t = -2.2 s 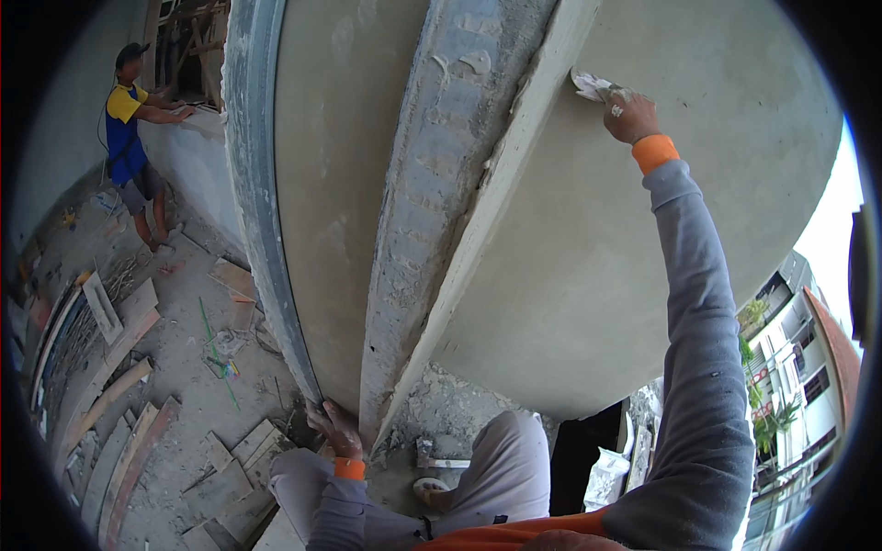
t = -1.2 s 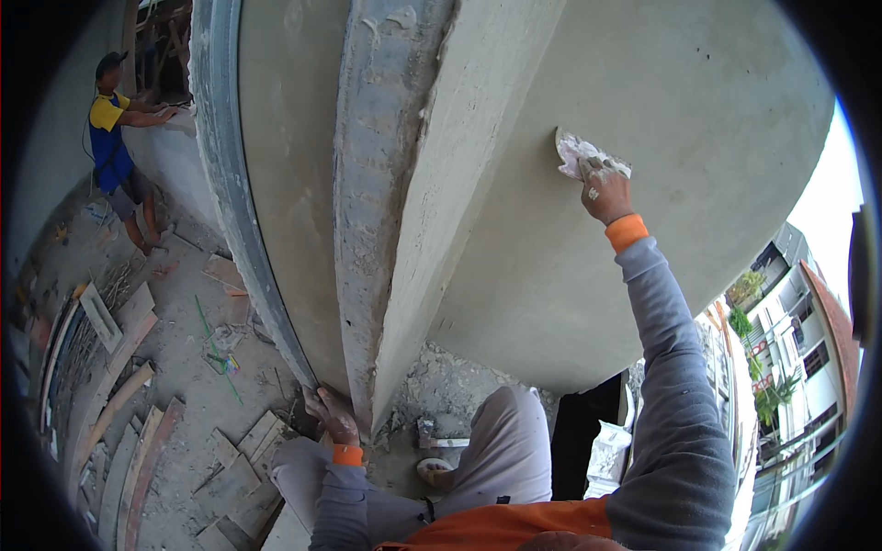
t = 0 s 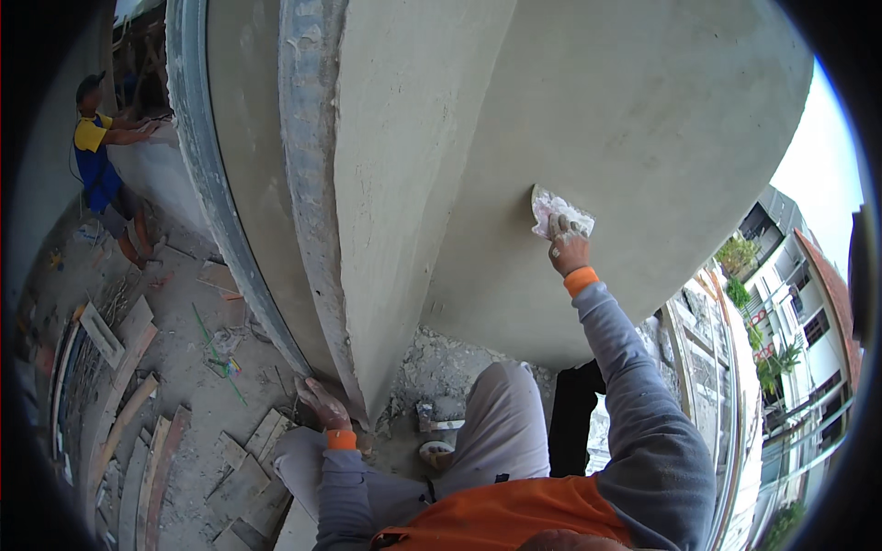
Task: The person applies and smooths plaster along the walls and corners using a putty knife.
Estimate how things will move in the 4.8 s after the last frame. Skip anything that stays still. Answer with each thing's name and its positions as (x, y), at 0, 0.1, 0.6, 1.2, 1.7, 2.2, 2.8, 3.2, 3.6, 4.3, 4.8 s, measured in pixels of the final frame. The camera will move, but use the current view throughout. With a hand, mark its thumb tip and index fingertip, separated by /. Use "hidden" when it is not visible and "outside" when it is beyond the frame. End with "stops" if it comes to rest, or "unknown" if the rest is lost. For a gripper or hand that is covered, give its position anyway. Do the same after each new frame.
wide plaster-covered putty knife with pink grip: (554, 212) (542, 233) (467, 326) (494, 333) (487, 324) (484, 326) (461, 337) (467, 338) (479, 337) stops
left hand: (308, 382)/(299, 378) (306, 384)/(299, 380) (306, 392)/(295, 389) (298, 407)/(306, 399) (355, 402)/(351, 407) (413, 430)/(399, 416) (402, 433)/(387, 416) unknown
right hand: (559, 237)/(557, 213) (547, 257)/(544, 238) (487, 323)/(481, 320) (511, 336)/(504, 331) (503, 325)/(495, 326) (498, 328)/(491, 328) (480, 335)/(470, 332) (485, 339)/(475, 333) (497, 342)/(489, 333) stops

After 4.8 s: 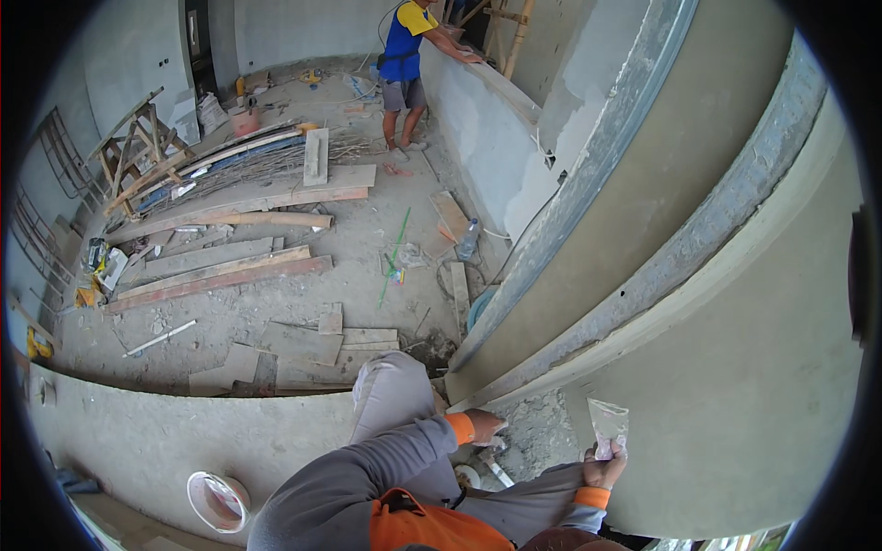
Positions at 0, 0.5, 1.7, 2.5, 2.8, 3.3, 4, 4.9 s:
wide plaster-covered putty knife with pink grip: (609, 424) (598, 420) (592, 416) (586, 414) (587, 415) (588, 414) (601, 417) (600, 424)
right hand: (616, 440)/(617, 441) (605, 434)/(607, 434) (598, 432)/(603, 429) (592, 428)/(596, 427) (592, 429)/(596, 427) (594, 428)/(599, 425) (607, 435)/(613, 430) (603, 441)/(611, 426)

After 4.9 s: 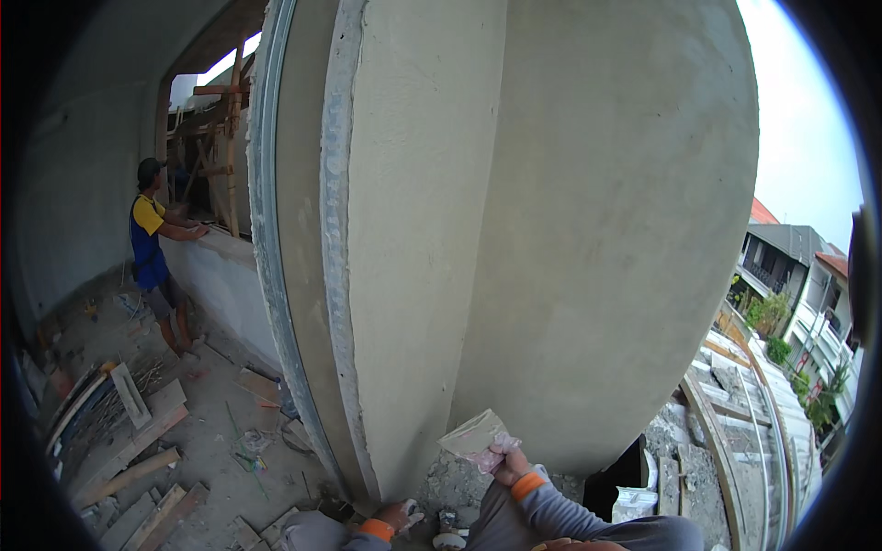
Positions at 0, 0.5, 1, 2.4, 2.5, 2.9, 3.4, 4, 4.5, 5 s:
wide plaster-covered putty knife with pink grip: (477, 441) (476, 441) (477, 439) (482, 436) (482, 435) (487, 440) (509, 453) (494, 450) (457, 466) (482, 470)
left hand: (423, 515)/(413, 502) (429, 515)/(418, 500) (426, 514)/(416, 502) (430, 514)/(419, 499) (430, 514)/(419, 498) (440, 511)/(429, 494) (513, 480)/(511, 464) (503, 460)/(494, 458) (463, 474)/(460, 473) (501, 494)/(486, 470)
right hand: (492, 447)/(488, 433) (491, 448)/(485, 434) (491, 447)/(487, 435) (494, 436)/(497, 432) (496, 437)/(497, 431) (501, 439)/(500, 435) (526, 460)/(515, 449) (520, 486)/(537, 459) (491, 490)/(499, 469) (504, 492)/(502, 479)

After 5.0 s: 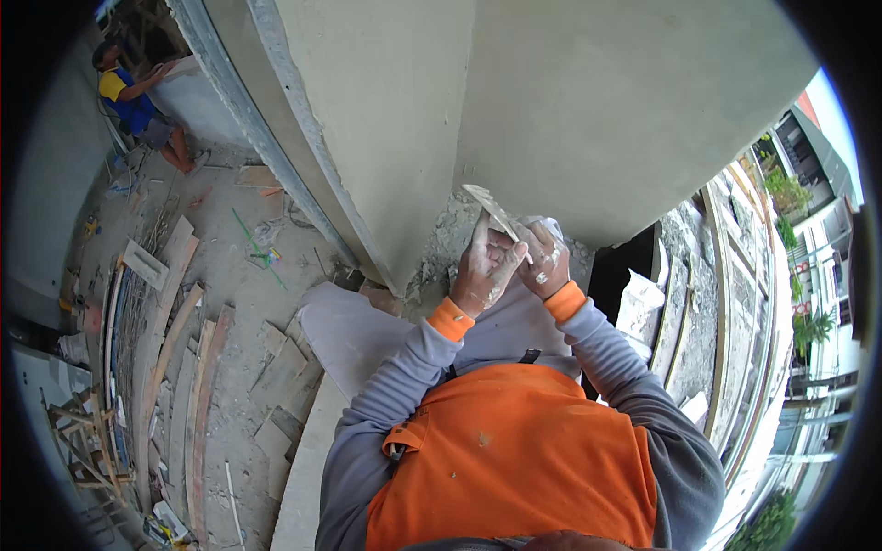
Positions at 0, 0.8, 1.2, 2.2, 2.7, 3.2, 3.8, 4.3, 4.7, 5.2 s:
wide plaster-covered putty knife with pink grip: (495, 215) (537, 161) (477, 181) (480, 206) (473, 194) (475, 182) (484, 153) (497, 117) (487, 179) (462, 205)
left hand: (517, 247)/(499, 214) (502, 213)/(483, 198) (500, 185)/(469, 184) (465, 208)/(467, 206) (468, 195)/(468, 193) (467, 183)/(468, 182) (474, 156)/(476, 156) (489, 127)/(490, 122) (436, 214)/(431, 204) (274, 299)/(274, 288)
right hand: (520, 246)/(518, 228) (549, 186)/(550, 179) (491, 208)/(492, 203) (498, 210)/(490, 213) (481, 204)/(477, 203) (482, 196)/(478, 194) (492, 168)/(488, 164) (512, 140)/(505, 129) (498, 183)/(495, 181) (467, 208)/(465, 207)

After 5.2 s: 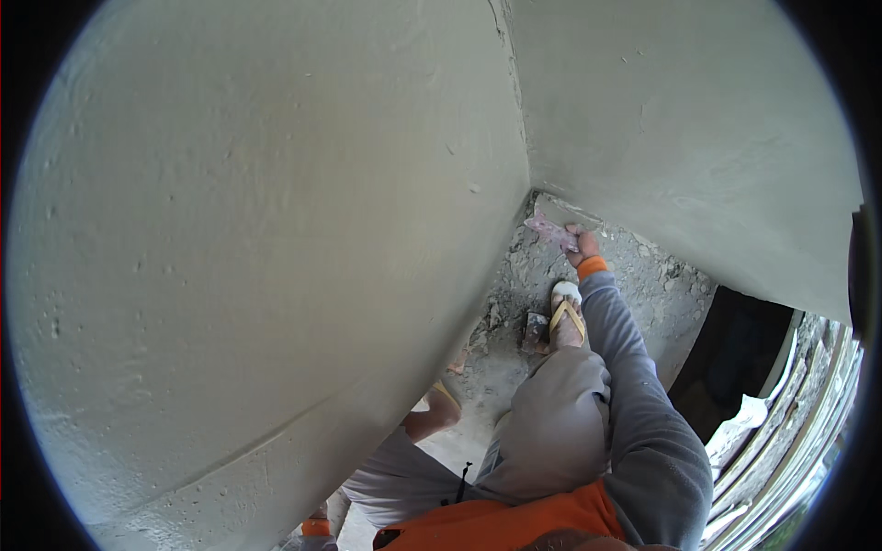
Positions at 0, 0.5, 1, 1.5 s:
wide plaster-covered putty knife with pink grip: (561, 220) (553, 212) (560, 192) (655, 198)
left hand: (324, 466)/(321, 456) (302, 478)/(297, 471) (335, 475)/(327, 471) (341, 464)/(318, 454)
right hand: (568, 226)/(565, 223) (562, 220)/(558, 217) (577, 203)/(567, 195) (677, 257)/(672, 195)

